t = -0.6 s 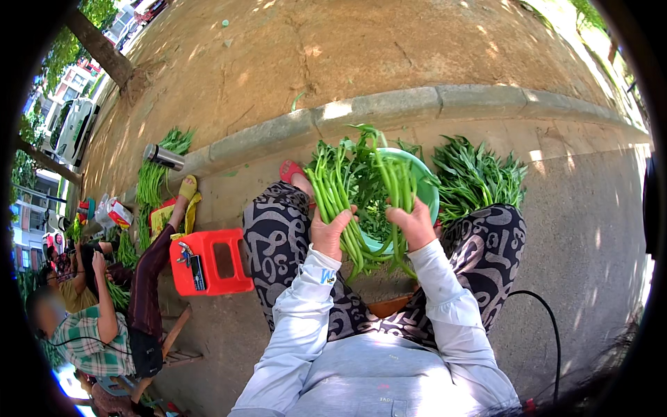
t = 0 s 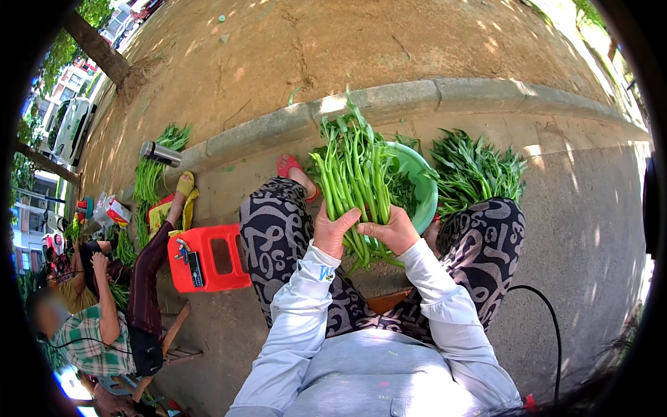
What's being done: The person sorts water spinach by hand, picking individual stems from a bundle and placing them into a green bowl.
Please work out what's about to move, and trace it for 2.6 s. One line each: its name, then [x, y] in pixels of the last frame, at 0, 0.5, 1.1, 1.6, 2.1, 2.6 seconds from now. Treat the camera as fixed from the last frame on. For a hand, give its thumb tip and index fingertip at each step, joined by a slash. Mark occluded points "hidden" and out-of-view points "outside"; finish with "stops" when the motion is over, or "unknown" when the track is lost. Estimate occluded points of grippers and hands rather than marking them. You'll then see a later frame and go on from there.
bunch of water spinach: [339, 188] [314, 188] [346, 193] [325, 193] [353, 193] [302, 185]
bunch of water spinach: [371, 179] [448, 167] [378, 185] [445, 172] [390, 187] [421, 181]
left hand: [357, 209]/[347, 192] [338, 199]/[327, 192] [358, 213]/[356, 199] [339, 203]/[332, 192] [363, 217]/[361, 200] [327, 201]/[317, 187]
right hand: [360, 224]/[361, 208] [425, 179]/[425, 177] [363, 224]/[369, 201] [415, 189]/[420, 182] [369, 223]/[368, 206] [406, 202]/[400, 193]

